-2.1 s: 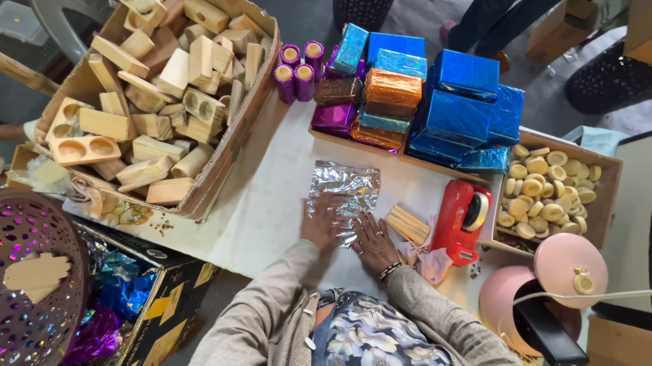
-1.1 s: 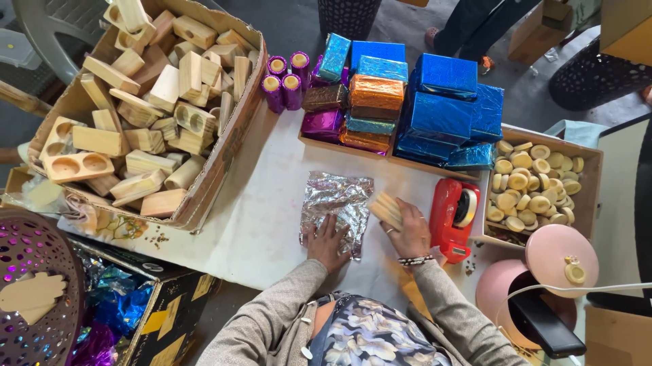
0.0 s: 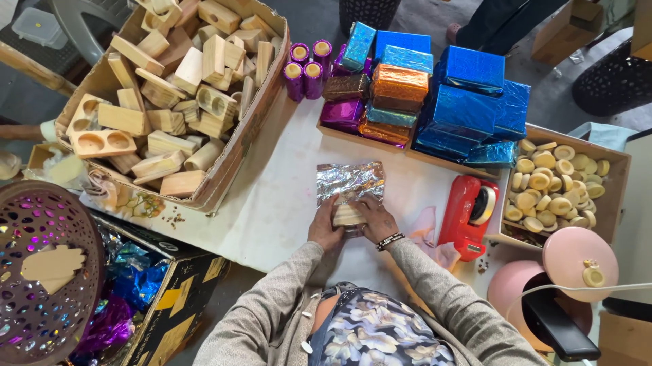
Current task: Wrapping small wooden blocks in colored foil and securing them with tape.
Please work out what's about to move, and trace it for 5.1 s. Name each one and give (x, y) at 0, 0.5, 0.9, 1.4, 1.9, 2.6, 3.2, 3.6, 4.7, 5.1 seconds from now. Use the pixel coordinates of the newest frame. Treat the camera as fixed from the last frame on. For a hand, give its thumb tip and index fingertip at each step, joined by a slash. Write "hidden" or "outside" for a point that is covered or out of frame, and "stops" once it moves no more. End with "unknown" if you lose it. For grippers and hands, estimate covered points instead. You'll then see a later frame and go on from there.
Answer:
left hand: (342, 228)/(335, 193) (346, 244)/(342, 219) (342, 223)/(338, 218) (339, 221)/(339, 214) (342, 237)/(340, 231) (343, 222)/(342, 215) (340, 192)/(340, 189) (334, 188)/(333, 181) (337, 180)/(340, 169) (343, 177)/(346, 166)
right hand: (362, 227)/(351, 202) (360, 225)/(356, 198) (358, 222)/(358, 199) (358, 219)/(359, 198) (360, 221)/(358, 195) (362, 206)/(359, 200) (363, 199)/(365, 187) (366, 191)/(370, 187) (354, 212)/(355, 197) (355, 212)/(355, 193)

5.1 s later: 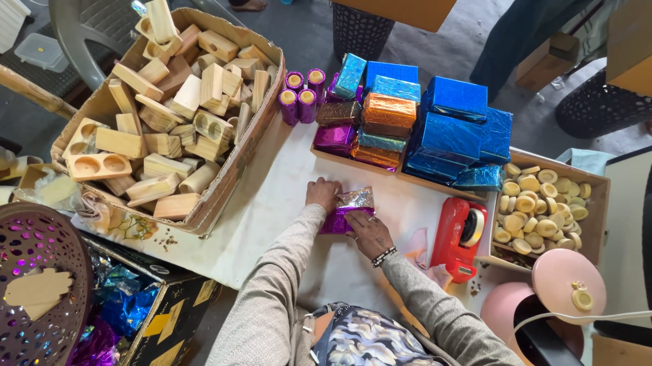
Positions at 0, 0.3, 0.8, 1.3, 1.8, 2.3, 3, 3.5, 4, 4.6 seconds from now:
purple and silver foil sheet: (344, 210) (343, 215) (342, 222) (342, 222) (345, 224) (343, 223) stops
left hand: (335, 199)/(338, 188) (335, 202)/(341, 198) (340, 228)/(344, 219) (339, 233)/(341, 223) (342, 231)/(343, 213) (330, 234)/(341, 225) (302, 231)/(300, 224) (337, 231)/(338, 221) (334, 233)/(337, 224) (318, 216)/(313, 219)
right hand: (347, 234)/(347, 215) (348, 235)/(346, 212) (348, 237)/(349, 203) (357, 233)/(361, 222) (368, 231)/(374, 221) (386, 216)/(390, 208) (359, 238)/(350, 221) (367, 240)/(356, 227) (350, 239)/(345, 217) (359, 235)/(344, 216)

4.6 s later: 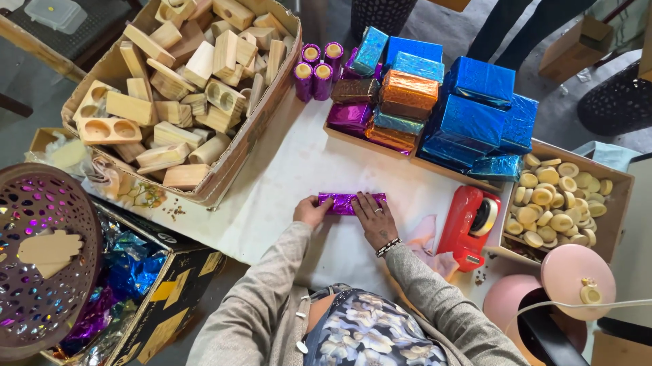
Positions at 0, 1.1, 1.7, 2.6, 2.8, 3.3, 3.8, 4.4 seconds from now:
purple and silver foil sheet: (348, 204) (356, 204) (354, 205) (363, 210) stops
left hand: (329, 198)/(323, 201) (342, 216)/(350, 200) (341, 216)/(350, 201) (347, 219)/(357, 211) (348, 220)/(357, 211) (348, 222)/(356, 215) stops
right hand: (369, 220)/(355, 199) (396, 224)/(403, 210) (365, 218)/(364, 205) (405, 220)/(408, 208) (411, 210)/(406, 215) (381, 224)/(383, 210) (399, 224)/(401, 222) (359, 233)/(360, 221)

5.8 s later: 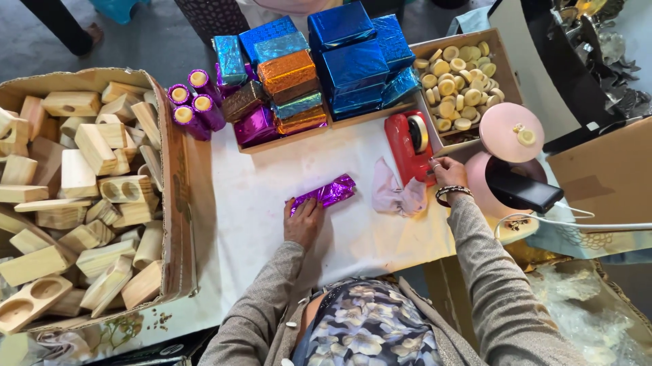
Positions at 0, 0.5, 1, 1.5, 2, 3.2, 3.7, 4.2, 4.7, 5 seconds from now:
piece of clear tape: hidden hidden hidden (433, 173) (437, 175) (436, 176) (437, 175) (374, 197) (333, 194) (333, 193)
right hand: (431, 160)/(429, 164) (431, 161)/(429, 163) (434, 162)/(433, 163) (434, 174)/(438, 171) (451, 171)/(444, 175) (436, 175)/(438, 176) (439, 177)/(443, 175) (380, 202)/(374, 194) (330, 200)/(331, 193) (329, 200)/(335, 196)

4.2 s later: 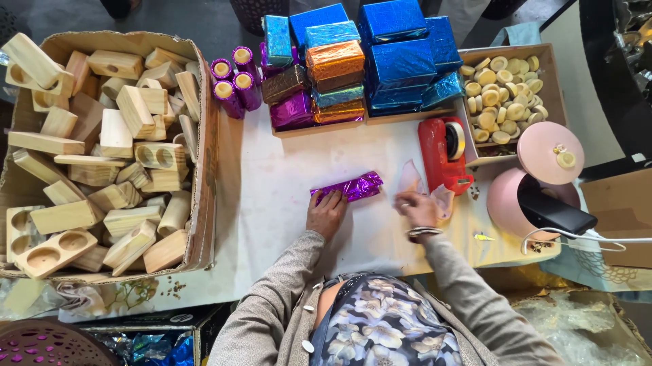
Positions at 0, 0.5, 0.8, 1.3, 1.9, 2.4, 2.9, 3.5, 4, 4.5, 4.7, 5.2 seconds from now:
purple and silver foil sheet: (347, 189) (346, 187) (347, 187) (347, 188) (349, 188) (354, 196) (375, 189) (377, 190) (369, 196) (376, 200) stops
stack of small wooden blocks: hidden hidden hidden hidden hidden hidden hidden (377, 185) (368, 195) (377, 201) stops
piece of clear tape: (397, 198) (356, 189) (357, 188) hidden hidden hidden hidden hidden hidden hidden hidden hidden
left hand: (341, 205)/(344, 197) (340, 205)/(342, 196) (340, 206)/(343, 194) (341, 206)/(343, 195) (342, 202)/(342, 197) (343, 197)/(345, 194) (351, 218)/(352, 207) (365, 208)/(357, 177) (364, 208)/(354, 183) (370, 223)/(359, 188) (368, 219)/(359, 187) (367, 211)/(363, 198)
right hand: (402, 205)/(397, 196) (352, 195)/(354, 188) (352, 194)/(358, 192) (357, 201)/(364, 201) (379, 215)/(381, 214) (375, 199)/(372, 199) (381, 194)/(379, 183) (373, 207)/(377, 183) (369, 211)/(375, 187) (367, 217)/(366, 200) (368, 219)/(372, 192) (384, 212)/(387, 202)

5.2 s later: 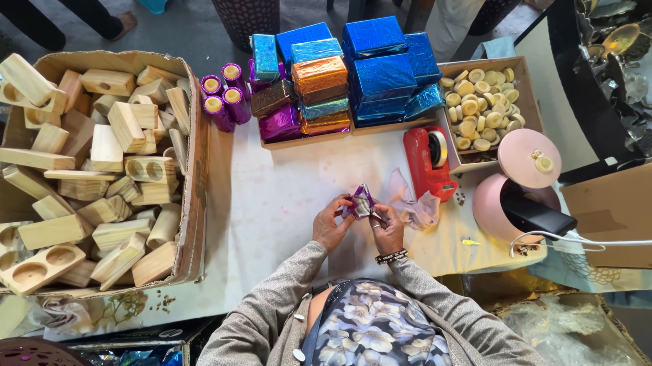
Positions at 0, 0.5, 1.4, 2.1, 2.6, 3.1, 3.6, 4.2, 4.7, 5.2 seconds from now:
left hand: (354, 216)/(350, 203) (354, 207)/(352, 201) (353, 210)/(344, 182) (352, 209)/(352, 201) (350, 207)/(350, 203) (349, 211)/(349, 208) (350, 214)/(353, 205) (342, 210)/(351, 199) (349, 210)/(349, 195) (350, 211)/(351, 192)
right hand: (372, 217)/(374, 207) (368, 215)/(367, 200) (364, 209)/(368, 197) (362, 212)/(363, 200) (361, 212)/(358, 200) (357, 219)/(359, 205) (361, 214)/(360, 204) (361, 211)/(361, 196) (361, 207)/(359, 198) (363, 205)/(359, 202)

